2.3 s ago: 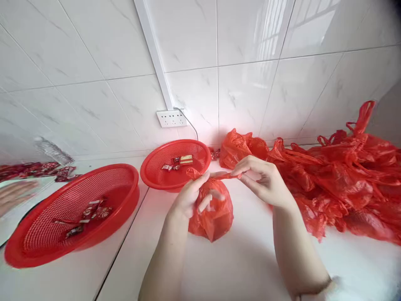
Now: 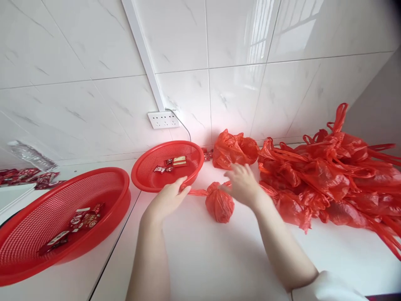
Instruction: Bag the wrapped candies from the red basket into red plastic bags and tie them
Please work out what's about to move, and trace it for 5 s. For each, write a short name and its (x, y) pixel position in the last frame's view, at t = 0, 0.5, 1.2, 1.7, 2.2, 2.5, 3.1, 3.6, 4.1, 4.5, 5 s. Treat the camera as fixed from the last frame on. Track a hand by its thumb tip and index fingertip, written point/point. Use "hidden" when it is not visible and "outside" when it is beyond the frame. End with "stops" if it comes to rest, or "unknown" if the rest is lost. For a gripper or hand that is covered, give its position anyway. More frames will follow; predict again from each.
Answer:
small filled red plastic bag: (219, 203) (232, 205) (341, 155) (334, 146) stops
red plastic bag with handles: hidden hidden hidden hidden hidden (246, 145) (231, 180) (209, 197) (194, 209) (193, 196) (210, 193)
red bag of spare bags: (234, 150) (234, 150) (234, 150) (234, 150) (233, 163) (226, 161) stops
left hand: (190, 185)/(189, 178) (181, 193)/(180, 183) (177, 192)/(174, 187) (176, 194)/(173, 186) (180, 195)/(181, 187) (190, 195)/(192, 187) (207, 191)/(194, 196) (192, 190)/(181, 198) (193, 187)/(191, 196) (172, 174)/(172, 177) (211, 207)/(214, 207)
right hand: (220, 186)/(225, 178) (241, 210)/(233, 202) (320, 152)/(332, 143) (241, 158)/(235, 156) (236, 169)/(236, 164) (248, 149)/(245, 149) (231, 165)/(226, 168) (250, 157)/(246, 156) (207, 194)/(199, 189) (212, 199)/(205, 202) (215, 196)/(213, 199)

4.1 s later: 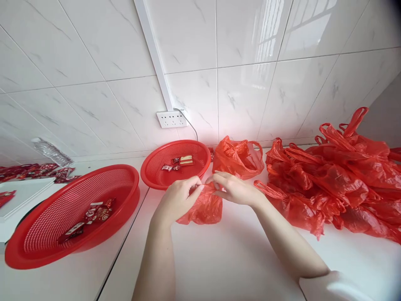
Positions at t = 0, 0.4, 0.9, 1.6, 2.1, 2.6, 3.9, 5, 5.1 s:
red plastic bag with handles: (202, 207) (201, 194) (217, 193) (219, 216) (209, 225) (206, 222) (214, 226) stops
red plastic mesh basket: (175, 164) (175, 164) (175, 164) (175, 164) (175, 164) (175, 164) (182, 155) (195, 157) (194, 157)
large red-white snack packet: (186, 160) (186, 160) (186, 160) (186, 160) (186, 160) (186, 160) (201, 162) (224, 167) (223, 168)
small red-white wrapped candy: hidden hidden hidden hidden hidden hidden (193, 157) (209, 187) (208, 187)
dark red wrapped candy: hidden hidden hidden hidden hidden hidden (186, 177) (199, 186) (198, 186)
dark red wrapped candy: (176, 161) (176, 161) (176, 161) (176, 161) (176, 161) (176, 161) (182, 151) (196, 182) (196, 181)
pink-white wrapped candy: (167, 168) (167, 168) (167, 168) (167, 168) (167, 168) (167, 168) (169, 154) (189, 180) (189, 180)
left hand: (202, 185)/(199, 194) (181, 172)/(180, 174) (218, 206)/(221, 206) (208, 222)/(215, 207) (200, 236)/(205, 200) (184, 232)/(198, 203) (185, 195)/(187, 194) (193, 198)/(194, 195) (192, 198)/(193, 195)
right hand: (215, 193)/(207, 187) (220, 198)/(212, 201) (222, 195)/(220, 198) (225, 209)/(215, 211) (228, 216)/(217, 201) (227, 233)/(210, 203) (219, 190)/(212, 185) (219, 167)/(216, 169) (219, 168)/(217, 169)

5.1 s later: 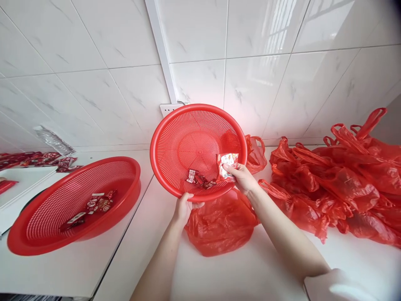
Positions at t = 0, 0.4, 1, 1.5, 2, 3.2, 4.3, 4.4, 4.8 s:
red plastic mesh basket: (198, 152) (197, 152) (197, 153) (197, 153) (201, 152) (197, 150) (215, 152) (211, 152) (194, 149)
large red-white snack packet: (227, 165) (227, 167) (225, 168) (217, 216) stops
small red-white wrapped candy: (210, 184) (210, 183) (208, 183) (207, 183) (212, 185) (215, 210) stops
dark red wrapped candy: (200, 182) (200, 181) (200, 181) (201, 180) (202, 181) (219, 175) hidden hidden (209, 204)
dark red wrapped candy: (198, 177) (197, 177) (197, 177) (197, 177) (198, 178) (202, 180) (209, 183) (209, 181) (223, 201)
pink-white wrapped candy: (191, 176) (191, 176) (191, 177) (191, 176) (192, 176) (192, 175) (201, 176) (199, 176) (190, 175)
left hand: (194, 193)/(195, 191) (194, 193)/(195, 192) (193, 193)/(195, 193) (195, 193)/(197, 192) (195, 194)/(197, 193) (196, 194)/(197, 190) (201, 195)/(206, 192) (199, 195)/(204, 192) (192, 191)/(196, 190)
right hand: (224, 165)/(221, 166) (224, 166)/(222, 164) (219, 184)/(219, 172) (211, 187)/(210, 183) (214, 192)/(213, 189) (217, 176)/(215, 170) (214, 188)/(206, 183) (213, 187)/(209, 182) (220, 199)/(222, 198)

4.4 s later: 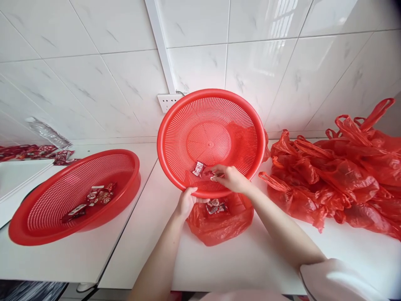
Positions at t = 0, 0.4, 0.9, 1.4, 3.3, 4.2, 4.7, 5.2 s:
red plastic bag with handles: (220, 220) (220, 220) (220, 220) (220, 220) (220, 220) (220, 220) (219, 214) (219, 198)
red plastic mesh basket: (211, 144) (193, 141) (222, 147) (195, 141) (51, 237) (74, 200) stops
red plastic mesh basket: (78, 196) (78, 196) (78, 196) (78, 196) (184, 153) stops
dark red wrapped candy: (209, 173) (223, 193) (232, 196) (240, 199) (240, 199) (240, 199) (240, 199) hidden
pink-white wrapped candy: (198, 169) (189, 167) (206, 172) (218, 180) (225, 199) (225, 199) (225, 199) hidden
left hand: (199, 187)/(204, 185) (191, 183)/(196, 183) (207, 190)/(212, 189) (192, 183)/(196, 181) (162, 186)/(161, 190) unknown
right hand: (213, 179)/(209, 174) (220, 191)/(222, 190) (213, 179)/(206, 170) (217, 179)/(213, 179) (158, 215)/(157, 201) (132, 224)/(130, 197) (252, 196)/(244, 183) (275, 151)/(282, 139)

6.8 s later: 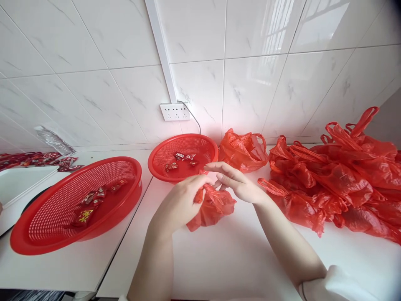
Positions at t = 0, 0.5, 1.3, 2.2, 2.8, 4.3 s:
red plastic bag with handles: (211, 207) (215, 218) (223, 199) (229, 205) (328, 141) (380, 150)
left hand: (205, 194)/(215, 190) (215, 188)/(217, 179) (198, 185)/(182, 194) (193, 189)/(187, 192) (193, 188)/(190, 187) (195, 188)/(191, 189)
right hand: (219, 174)/(208, 167) (217, 177)/(216, 171) (250, 150)/(247, 157) (225, 196)/(228, 186) (358, 141)/(371, 131) (236, 165)/(236, 162)

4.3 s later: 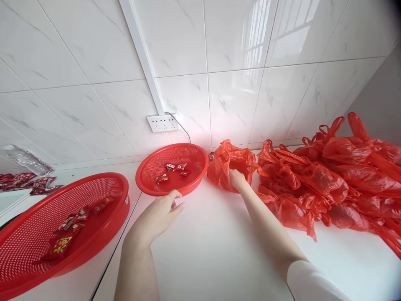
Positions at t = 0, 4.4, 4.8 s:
red bag of spare bags: (231, 166) (231, 155) (231, 155)
left hand: (185, 202)/(181, 203) (193, 219)/(189, 214) (191, 223)/(188, 214)
right hand: (227, 173)/(227, 170) (227, 204)/(228, 207) unknown

